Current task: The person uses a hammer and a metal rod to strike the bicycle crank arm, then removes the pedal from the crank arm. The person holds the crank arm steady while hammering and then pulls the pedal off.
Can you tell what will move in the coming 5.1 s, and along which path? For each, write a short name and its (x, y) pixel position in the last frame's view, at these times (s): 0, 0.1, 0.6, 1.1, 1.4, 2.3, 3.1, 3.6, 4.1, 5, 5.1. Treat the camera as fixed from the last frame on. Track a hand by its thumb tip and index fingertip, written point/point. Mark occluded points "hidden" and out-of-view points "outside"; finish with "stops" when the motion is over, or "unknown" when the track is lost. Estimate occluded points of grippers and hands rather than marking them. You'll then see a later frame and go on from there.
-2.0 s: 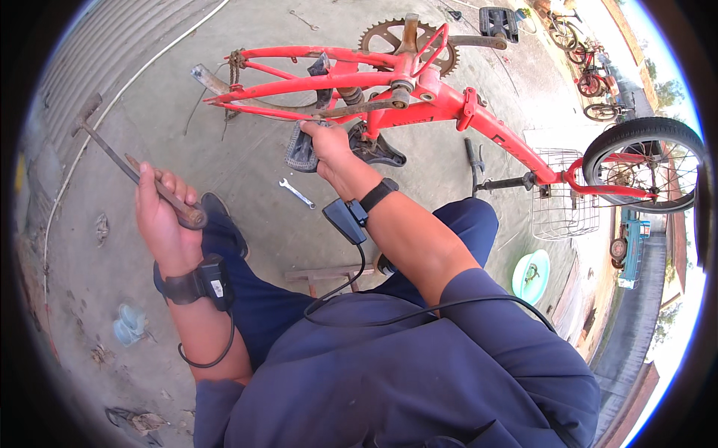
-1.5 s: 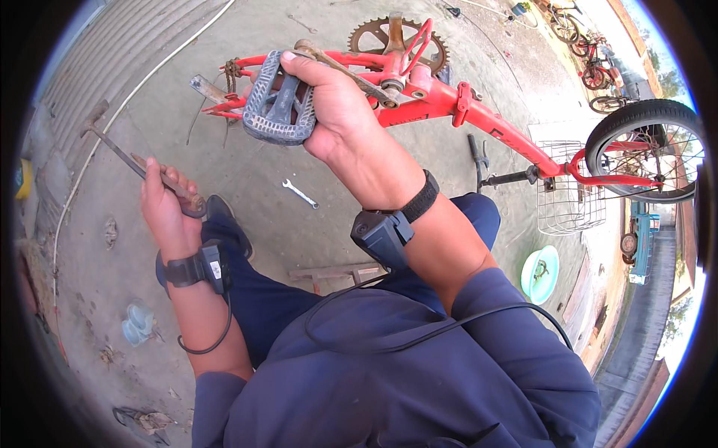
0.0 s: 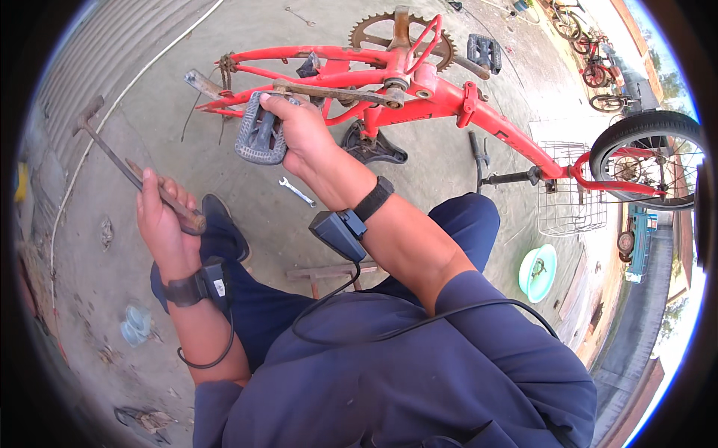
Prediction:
dark gray bicycle pedal with rusty crank arm: (263, 129) (261, 127) (258, 123) (260, 131) (262, 135) (499, 166) (270, 112) (412, 179) (331, 92) (357, 166) (376, 169)
right hand: (263, 99)/(262, 95) (264, 93)/(256, 94) (263, 87)/(248, 92) (257, 101)/(255, 100) (260, 110)/(260, 106) (513, 132)/(484, 122) (269, 86)/(258, 89) (406, 164)/(403, 164) (353, 58)/(322, 58) (351, 156)/(355, 157) (370, 159)/(373, 161)

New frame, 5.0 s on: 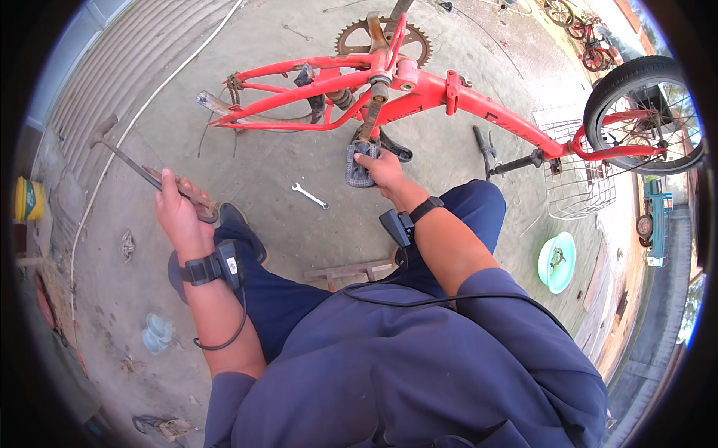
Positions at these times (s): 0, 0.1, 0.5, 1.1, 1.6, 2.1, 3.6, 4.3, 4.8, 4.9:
dark gray bicycle pedal with rusty crank arm: (361, 165) (380, 166) (460, 161) (283, 101) (354, 164) (480, 146) (390, 85) (320, 164) (356, 165) (356, 165)
right hand: (354, 155)/(359, 157) (372, 157)/(376, 159) (456, 147)/(451, 148) (295, 78)/(283, 83) (349, 157)/(356, 158) (484, 122)/(473, 119) (424, 59)/(386, 62) (314, 154)/(322, 156) (351, 146)/(354, 148) (352, 143)/(352, 143)

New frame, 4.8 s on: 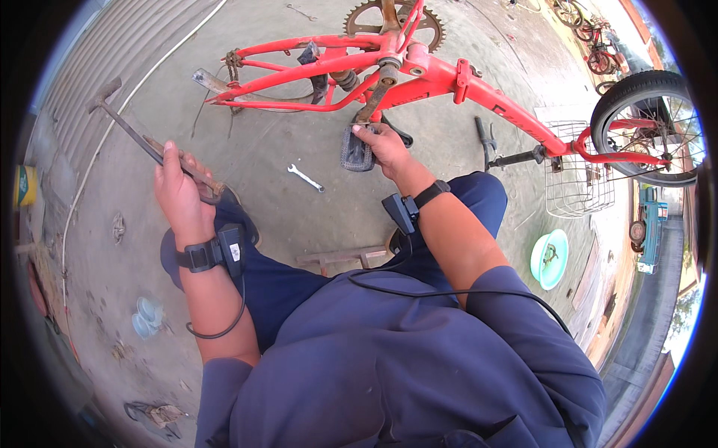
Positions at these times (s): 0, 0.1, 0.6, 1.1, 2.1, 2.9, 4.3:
right hand: (354, 129)/(356, 131) (355, 125)/(355, 126) (355, 124)/(355, 120) (366, 114)/(372, 105) (395, 71)/(385, 83) (399, 69)/(385, 79) (400, 61)/(385, 71)

